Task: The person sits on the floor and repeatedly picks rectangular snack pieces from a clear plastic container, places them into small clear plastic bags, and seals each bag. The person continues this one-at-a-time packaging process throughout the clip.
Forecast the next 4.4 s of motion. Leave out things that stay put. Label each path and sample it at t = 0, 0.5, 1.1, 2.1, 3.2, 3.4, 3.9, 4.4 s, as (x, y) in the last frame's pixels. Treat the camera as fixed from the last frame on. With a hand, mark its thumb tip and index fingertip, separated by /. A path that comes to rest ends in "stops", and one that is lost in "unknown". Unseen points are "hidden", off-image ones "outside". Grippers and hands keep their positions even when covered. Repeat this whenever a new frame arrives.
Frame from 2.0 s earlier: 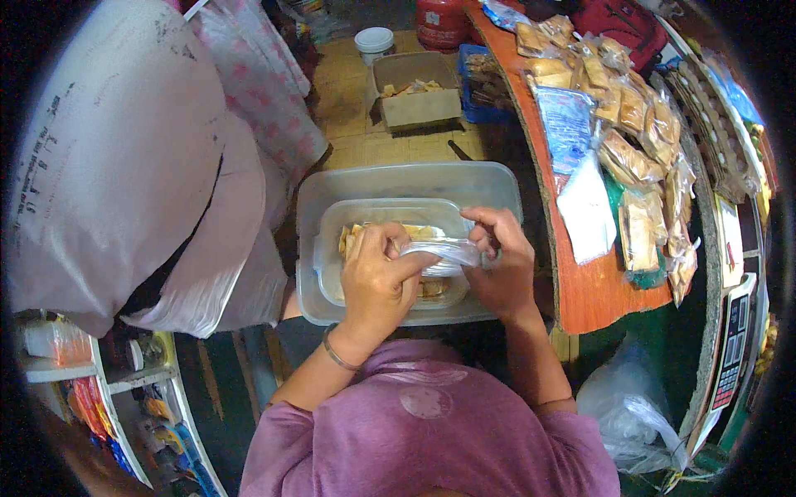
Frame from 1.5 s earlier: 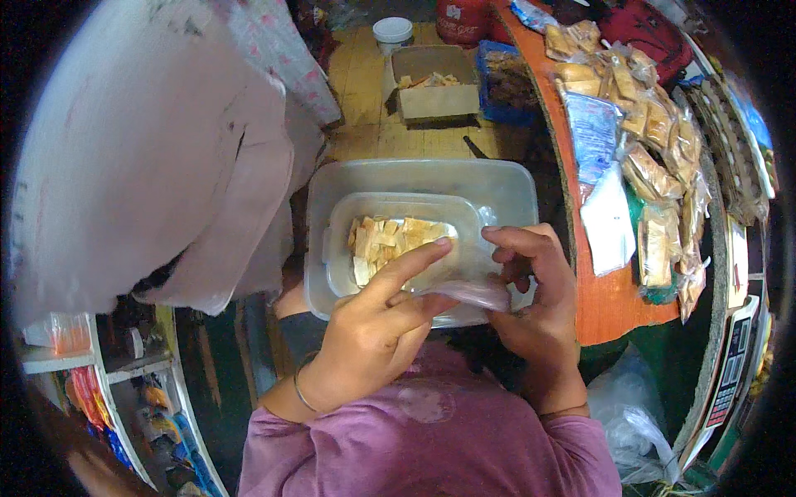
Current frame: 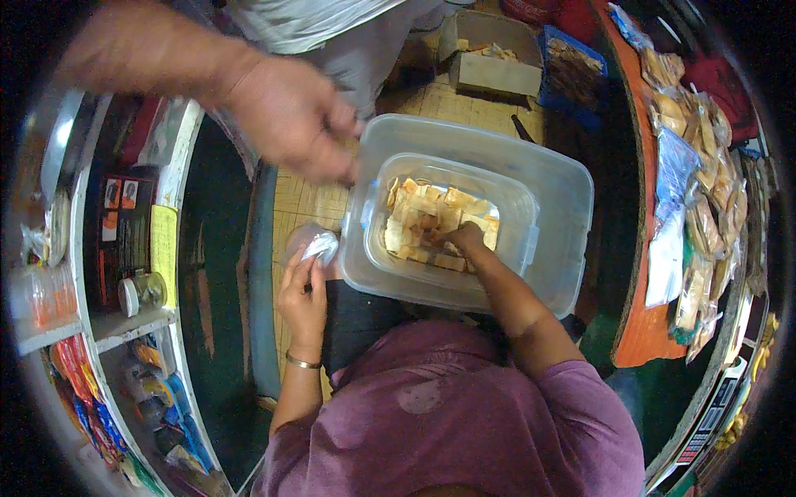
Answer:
small clear plastic bag: (313, 247) (325, 255) (337, 247) (331, 253) (320, 274) (322, 277) (322, 266) (313, 268)
rectangular toasted snack piece: hidden (460, 203) (358, 281) (353, 268) (331, 275) (326, 275) (326, 266) (321, 268)
left hand: (318, 268)/(311, 254) (324, 266)/(320, 254) (341, 268)/(335, 247) (349, 276)/(341, 252) (346, 299)/(336, 270) (349, 302)/(343, 272) (352, 300)/(347, 277) (339, 291)/(323, 278)
right hand: (438, 237)/(456, 237) (471, 212)/(476, 201) (396, 296)/(377, 287) (377, 285)/(364, 274) (375, 299)/(355, 293) (372, 298)/(353, 295) (359, 284)/(355, 260) (348, 279)/(345, 259)

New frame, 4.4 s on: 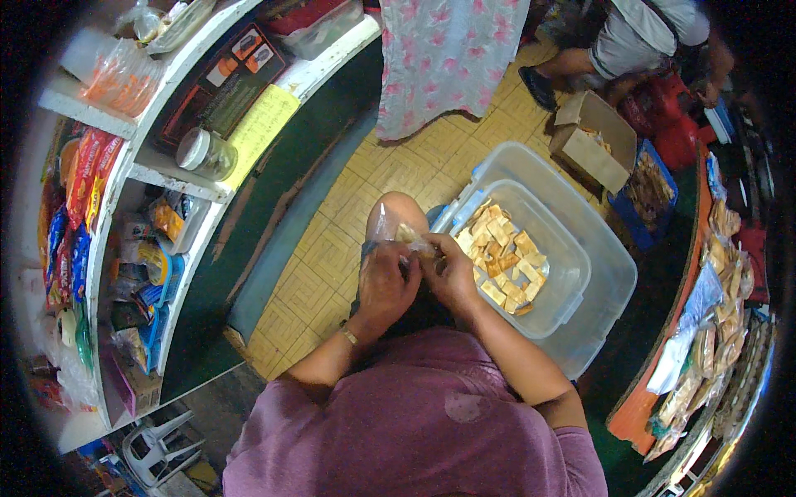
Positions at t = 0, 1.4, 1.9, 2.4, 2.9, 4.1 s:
left hand: (413, 263)/(407, 244) (409, 266)/(399, 254) (413, 275)/(401, 268) (398, 272)/(386, 264) (391, 280)/(386, 269) (417, 260)/(403, 239)
right hand: (423, 258)/(429, 239) (426, 252)/(431, 238) (423, 251)/(423, 248) (406, 258)/(412, 255) (426, 267)/(420, 252) (439, 272)/(435, 263)

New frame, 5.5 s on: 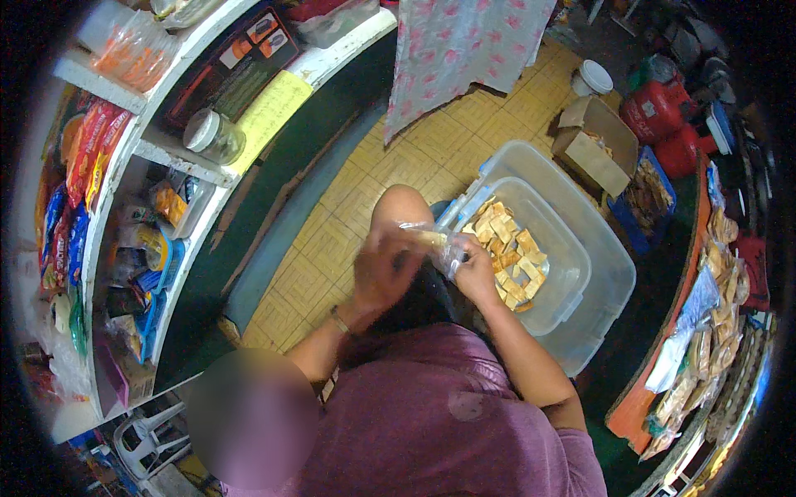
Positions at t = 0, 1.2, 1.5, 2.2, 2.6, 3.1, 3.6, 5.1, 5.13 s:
small clear plastic bag: (434, 245) (439, 259) (441, 252) (430, 259) (416, 259) (402, 258) (402, 257) (408, 253) (408, 253)
rectangular toasted snack piece: (425, 237) (421, 238) (430, 242) (427, 246) (408, 250) (397, 244) (389, 239) (392, 230) (392, 230)
left hand: (419, 251)/(412, 229) (430, 233)/(425, 227) (418, 264)/(427, 291) (427, 280)/(432, 291) (414, 270)/(414, 275) (375, 239)/(373, 235) (372, 226)/(365, 215) (325, 205)/(334, 213) (327, 205)/(335, 213)
right hand: (443, 254)/(443, 242) (437, 270)/(438, 261) (445, 256)/(444, 248) (448, 251)/(444, 254) (432, 256)/(426, 253) (409, 266)/(407, 259) (436, 278)/(435, 274) (506, 241)/(508, 236) (507, 243)/(508, 240)

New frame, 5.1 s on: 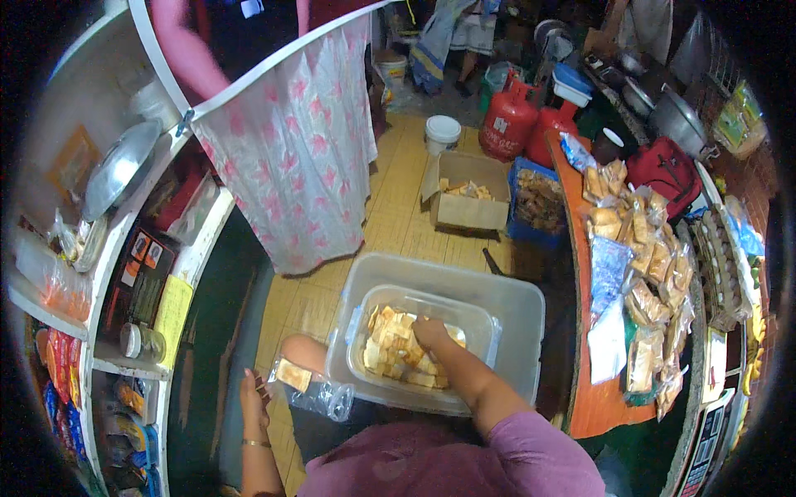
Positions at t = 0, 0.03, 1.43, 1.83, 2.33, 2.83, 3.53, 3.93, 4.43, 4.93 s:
small clear plastic bag: (311, 389) (311, 389) (311, 389) (306, 383) (306, 380) (307, 380) (307, 382) (310, 385) (314, 401) (323, 422)
rectangular toasted snack piece: (294, 375) (294, 375) (294, 375) (295, 370) (293, 371) (296, 373) (297, 369) (298, 373) (306, 395) (309, 417)
rectangular toasted snack piece: hidden hidden (421, 344) (375, 404) (363, 397) (330, 388) (317, 393) (315, 396) (315, 410) (324, 431)
left hand: (245, 368)/(257, 371) (247, 368)/(259, 371) (325, 416)/(299, 399) (342, 409)/(315, 383) (344, 408)/(326, 381) (354, 413)/(341, 385) (354, 416)/(339, 389) (351, 416)/(338, 390) (367, 422)/(359, 398) (377, 437)/(380, 419)
right hand: (419, 326)/(420, 321) (420, 328)/(422, 324) (436, 349)/(432, 341) (392, 403)/(387, 391) (373, 396)/(372, 384) (357, 393)/(352, 380) (349, 394)/(345, 384) (345, 398)/(328, 382) (343, 396)/(339, 386) (356, 415)/(347, 411)

